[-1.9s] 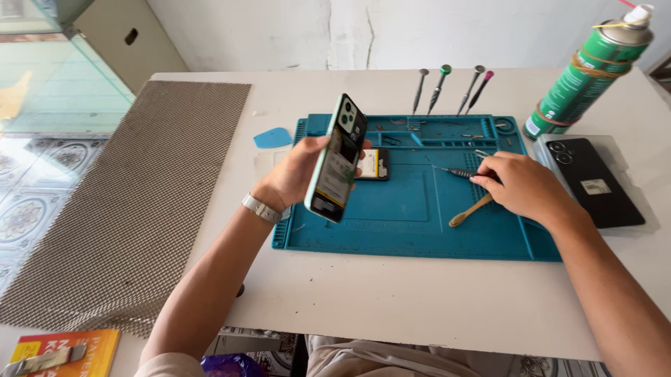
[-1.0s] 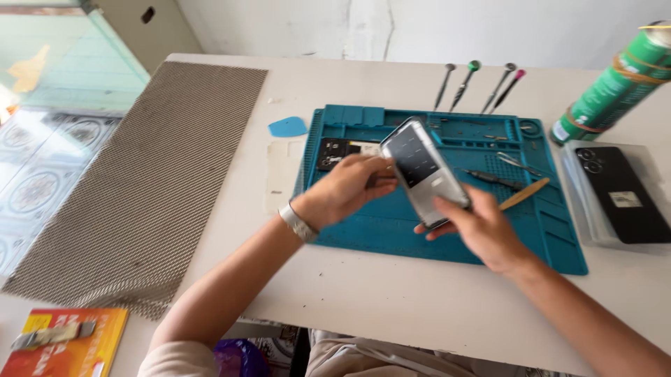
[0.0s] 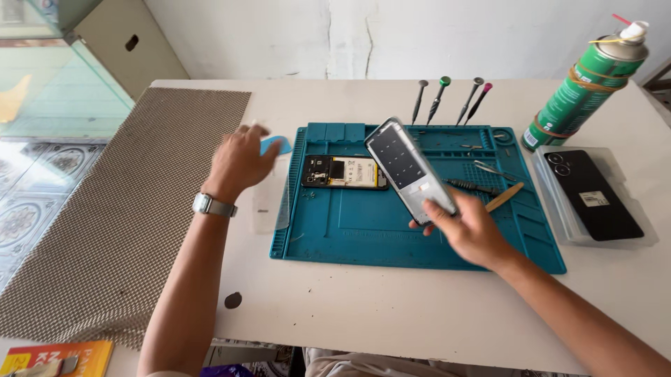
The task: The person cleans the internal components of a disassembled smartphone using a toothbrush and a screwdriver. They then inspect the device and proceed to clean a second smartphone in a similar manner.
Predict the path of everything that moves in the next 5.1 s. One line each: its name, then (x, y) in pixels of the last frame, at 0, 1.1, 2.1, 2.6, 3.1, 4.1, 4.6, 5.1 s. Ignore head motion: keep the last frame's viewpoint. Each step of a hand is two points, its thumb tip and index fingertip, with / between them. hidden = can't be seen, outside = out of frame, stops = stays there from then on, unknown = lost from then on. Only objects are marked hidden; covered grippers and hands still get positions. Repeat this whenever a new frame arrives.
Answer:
opened smartphone with pale green camera block: (409, 171) (395, 225) (399, 206) (377, 174) (380, 198) (387, 208) (376, 200) (374, 201)
wooden toothbrush: (501, 199) (501, 199) (501, 199) (501, 199) (482, 216) (436, 192) (433, 222) (435, 242)
left hand: (278, 145)/(264, 136) (366, 256)/(363, 207) (370, 231)/(370, 185) (340, 157)/(386, 149) (347, 166)/(405, 175) (403, 208)/(410, 200) (393, 201)/(399, 191) (390, 199)/(398, 192)
right hand: (424, 206)/(411, 194) (433, 268)/(405, 216) (434, 238)/(425, 180) (406, 239)/(424, 178) (475, 227)/(478, 220) (440, 197)/(431, 183) (434, 228)/(427, 225) (436, 249)/(427, 248)

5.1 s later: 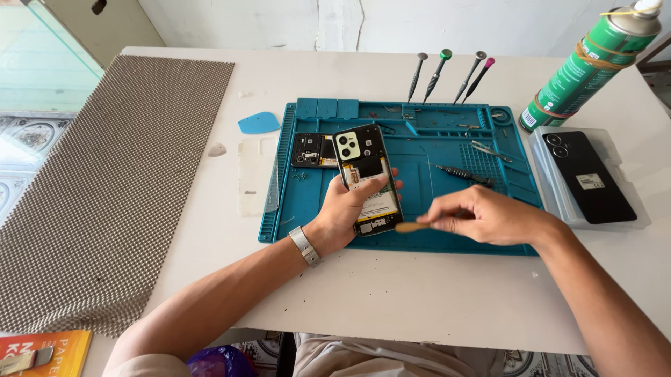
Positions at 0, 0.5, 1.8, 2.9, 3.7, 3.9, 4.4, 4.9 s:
opened smartphone with pale green camera block: (368, 180) (386, 192) (393, 198) (385, 191) (367, 180) (365, 176) (339, 160) (331, 165)
wooden toothbrush: (432, 223) (450, 167) (445, 161) (444, 163) (432, 207) (430, 213) (402, 212) (385, 220)
left hand: (386, 178)/(393, 170) (402, 199)/(410, 189) (407, 209)/(416, 196) (399, 201)/(407, 189) (383, 177)/(392, 169) (381, 176)/(390, 166) (340, 143)/(354, 135) (320, 137)/(348, 140)
right hand: (432, 229)/(422, 228) (453, 175)/(452, 173) (445, 162)/(454, 171) (445, 167)/(460, 176) (429, 208)/(440, 212) (428, 218)/(446, 220) (397, 216)/(411, 218) (388, 217)/(405, 218)

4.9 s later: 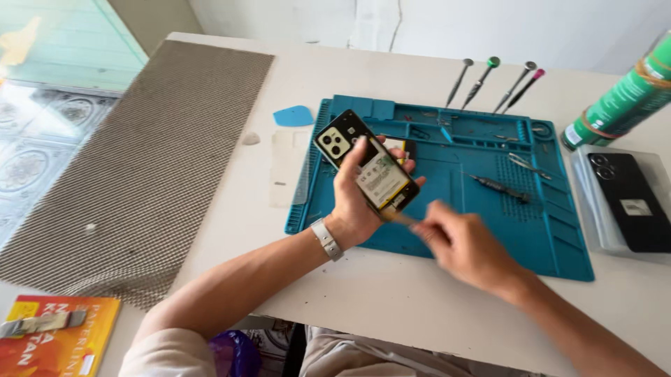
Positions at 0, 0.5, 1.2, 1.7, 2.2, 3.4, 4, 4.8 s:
opened smartphone with pale green camera block: (367, 165) (364, 165) (397, 175) (413, 196) (393, 178) (407, 186) (406, 189) (394, 184)
wooden toothbrush: (417, 226) (437, 207) (471, 189) (471, 188) (467, 211) (470, 196) (483, 185) (455, 214)
left hand: (360, 137)/(386, 142) (327, 139)/(382, 145) (420, 180)/(425, 155) (431, 205)/(442, 184) (415, 187)/(418, 162) (426, 201)/(435, 170) (424, 208)/(436, 174) (363, 144)/(423, 168)
right hand: (419, 224)/(437, 227) (432, 212)/(447, 220) (470, 195)/(482, 206) (470, 192)/(481, 200) (462, 216)/(482, 223) (469, 203)/(485, 210) (470, 195)/(483, 203) (451, 220)/(461, 227)

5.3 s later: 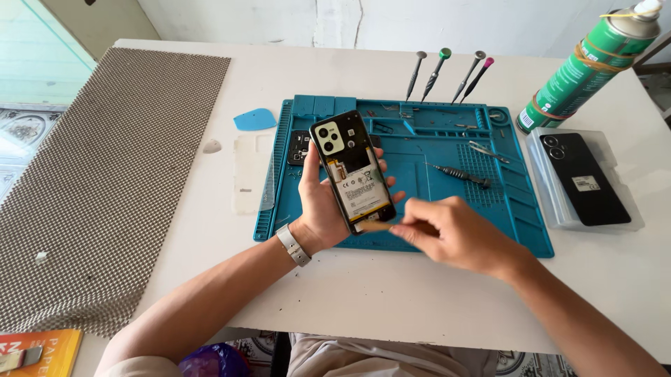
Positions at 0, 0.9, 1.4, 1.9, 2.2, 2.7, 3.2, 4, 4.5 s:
opened smartphone with pale green camera block: (353, 172) (365, 187) (374, 199) (392, 217) (394, 220) (393, 221) (385, 214) (381, 209) (394, 226)
wooden toothbrush: (398, 227) (402, 215) (407, 216) (415, 195) (423, 181) (429, 177) (455, 170) (446, 193) (438, 181)
left hand: (308, 143)/(376, 151) (326, 150)/(394, 167) (339, 151)/(405, 180) (365, 168)/(420, 201) (370, 172)/(428, 204) (373, 171)/(430, 211) (362, 165)/(425, 205) (356, 161)/(416, 195) (380, 178)/(428, 222)
right hand: (398, 236)/(413, 236) (399, 221)/(418, 221) (403, 221)/(423, 224) (406, 201)/(431, 201) (417, 182)/(443, 196) (430, 178)/(455, 191) (444, 169)/(472, 183) (444, 196)/(467, 201) (434, 182)/(458, 193)

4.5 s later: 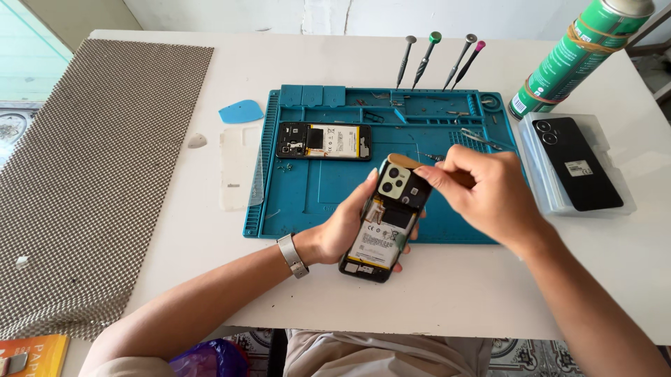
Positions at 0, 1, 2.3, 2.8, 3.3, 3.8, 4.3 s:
opened smartphone with pale green camera block: (386, 218) (384, 215) (360, 180) (345, 169) (331, 162) stops
wooden toothbrush: (430, 171) (459, 135) (417, 182) (412, 193) (378, 225) (408, 197) (374, 226)
left hand: (370, 168)/(420, 213) (359, 159)/(423, 189) (322, 142)/(386, 158) (304, 135)/(370, 144) (281, 137)/(352, 131) (272, 134)/(347, 126) (272, 135)/(346, 126)
right hand: (425, 172)/(450, 183) (456, 137)/(467, 152) (413, 187)/(431, 196) (408, 202)/(429, 208) (373, 229)/(396, 227) (399, 205)/(422, 209) (372, 233)/(393, 231)

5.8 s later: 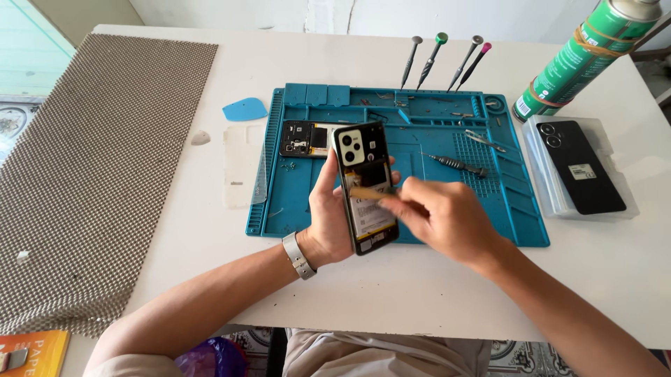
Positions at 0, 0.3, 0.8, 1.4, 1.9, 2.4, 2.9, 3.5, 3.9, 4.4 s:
opened smartphone with pale green camera block: (366, 188) (368, 192) (350, 166) (363, 176) (351, 171) (366, 157) (376, 171) (378, 183) stops
wooden toothbrush: (391, 199) (386, 208) (410, 197) (413, 181) (436, 192) (480, 220) stops
small metal tweezers: (483, 140) (483, 140) (483, 140) (483, 140) (483, 140) (479, 141) (426, 177) (408, 184) (402, 183) (405, 178)
left hand: (326, 149)/(390, 160) (331, 153)/(393, 162) (308, 133)/(375, 139) (324, 140)/(389, 149) (312, 136)/(369, 145) (354, 148)/(360, 121) (366, 191)/(375, 135) (354, 145)/(364, 148) stops
right hand: (388, 205)/(416, 209) (379, 216)/(406, 217) (405, 205)/(429, 205) (405, 186)/(434, 193) (427, 195)/(443, 186) (475, 148)/(481, 142) (425, 185)/(419, 169) (408, 189)/(406, 182) (403, 186)/(404, 179) (402, 189)/(401, 179)

